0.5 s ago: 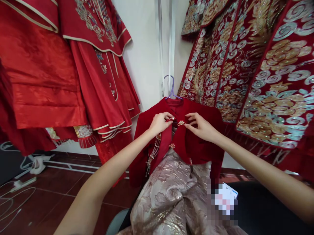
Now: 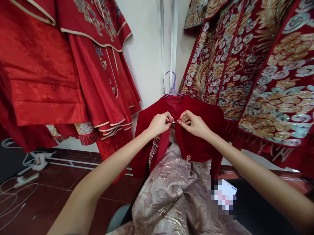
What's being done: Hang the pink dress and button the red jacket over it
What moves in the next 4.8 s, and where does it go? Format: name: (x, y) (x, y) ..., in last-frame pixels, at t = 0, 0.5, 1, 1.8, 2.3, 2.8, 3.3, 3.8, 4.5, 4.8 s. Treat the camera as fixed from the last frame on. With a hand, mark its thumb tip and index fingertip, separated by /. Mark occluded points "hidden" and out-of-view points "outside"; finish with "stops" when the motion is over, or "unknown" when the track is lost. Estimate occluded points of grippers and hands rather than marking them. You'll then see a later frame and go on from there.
left hand: (171, 124)/(172, 121) (172, 123)/(173, 119) (176, 122)/(174, 119) (175, 119)/(175, 118) (176, 122)/(175, 120) (168, 127)/(182, 132) (166, 132)/(168, 135) (165, 134)/(164, 134) (167, 137)/(157, 131) (161, 135)/(159, 131)
right hand: (179, 123)/(181, 120) (179, 122)/(177, 119) (180, 120)/(177, 118) (179, 119)/(179, 107) (180, 136)/(183, 126) (187, 141)/(188, 136) (170, 143)/(171, 137) (166, 144)/(168, 139) (169, 142)/(171, 140) (165, 135)/(163, 132)

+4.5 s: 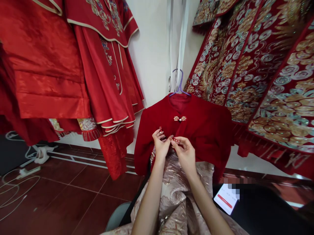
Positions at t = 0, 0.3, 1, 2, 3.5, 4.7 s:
left hand: (171, 136)/(160, 130) (165, 134)/(163, 130) (163, 134)/(162, 130) (163, 146)/(165, 143) (172, 150)/(171, 148) (160, 142)/(162, 142)
right hand: (174, 141)/(175, 139) (170, 134)/(168, 131) (167, 132)/(164, 129) (184, 145)/(182, 142) (175, 147)/(173, 145) (184, 141)/(184, 139)

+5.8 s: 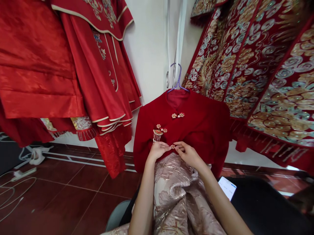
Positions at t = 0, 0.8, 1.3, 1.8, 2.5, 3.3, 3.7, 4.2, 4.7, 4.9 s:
left hand: (172, 149)/(170, 147) (163, 133)/(164, 133) (163, 130)/(164, 129) (167, 128)/(167, 128) (180, 120)/(181, 118) (183, 119)/(181, 115) (183, 119)/(179, 116) (183, 113)/(177, 114) (165, 117)/(162, 113) (168, 118)/(162, 114)
right hand: (177, 149)/(174, 145) (179, 152)/(182, 149) (179, 154)/(181, 151) (180, 153)/(182, 150) (205, 158)/(211, 156) (213, 161)/(212, 162) (221, 163)/(216, 162) (214, 161)/(210, 159) (165, 110)/(172, 105) (165, 111)/(184, 107)

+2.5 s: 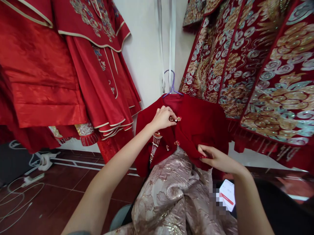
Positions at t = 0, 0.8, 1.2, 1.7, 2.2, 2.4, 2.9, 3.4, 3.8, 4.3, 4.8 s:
red velvet jacket: (183, 132) (184, 134) (185, 134) (183, 132) (182, 131) (183, 131) (179, 113) (180, 113) (220, 147) (147, 150) (147, 150)
pink brocade dress: (174, 193) (174, 193) (174, 193) (174, 193) (174, 193) (174, 193) (174, 193) (173, 174) (173, 174) (175, 174) (176, 175)
left hand: (176, 123)/(177, 120) (179, 121)/(177, 118) (179, 122)/(176, 119) (178, 116)/(173, 117) (162, 121)/(159, 116) (165, 122)/(160, 117) unknown
right hand: (201, 159)/(206, 157) (208, 162)/(209, 164) (216, 164)/(213, 163) (210, 162)/(206, 160) (160, 114)/(168, 109) (161, 115)/(180, 110) (193, 117)/(203, 105) (200, 105)/(210, 107) (209, 109)/(209, 111) (207, 106)/(205, 105) unknown

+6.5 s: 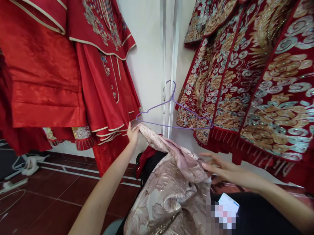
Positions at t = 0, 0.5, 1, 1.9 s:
left hand: (140, 127)/(130, 122) (142, 124)/(145, 123) (144, 122)/(143, 117) (143, 126)/(143, 126)
right hand: (202, 164)/(198, 156) (197, 158)/(190, 156) (237, 134)/(231, 130) (197, 114)/(199, 115)

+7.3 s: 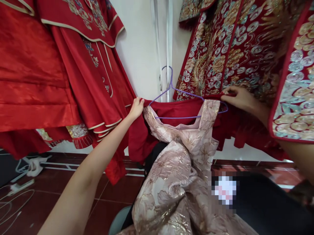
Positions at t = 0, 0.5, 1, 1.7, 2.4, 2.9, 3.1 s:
pink brocade dress: (175, 174) (174, 174) (174, 170) (170, 176) stops
left hand: (142, 99)/(143, 101) (147, 104)/(148, 103) (147, 103)/(148, 103) (144, 103)/(141, 101) (146, 104)/(143, 103) stops
right hand: (223, 96)/(222, 96) (237, 117)/(230, 109) (225, 106)/(223, 103) (237, 94)/(228, 93) (222, 125)/(216, 111) (219, 131)/(216, 125) (201, 116)/(206, 102)

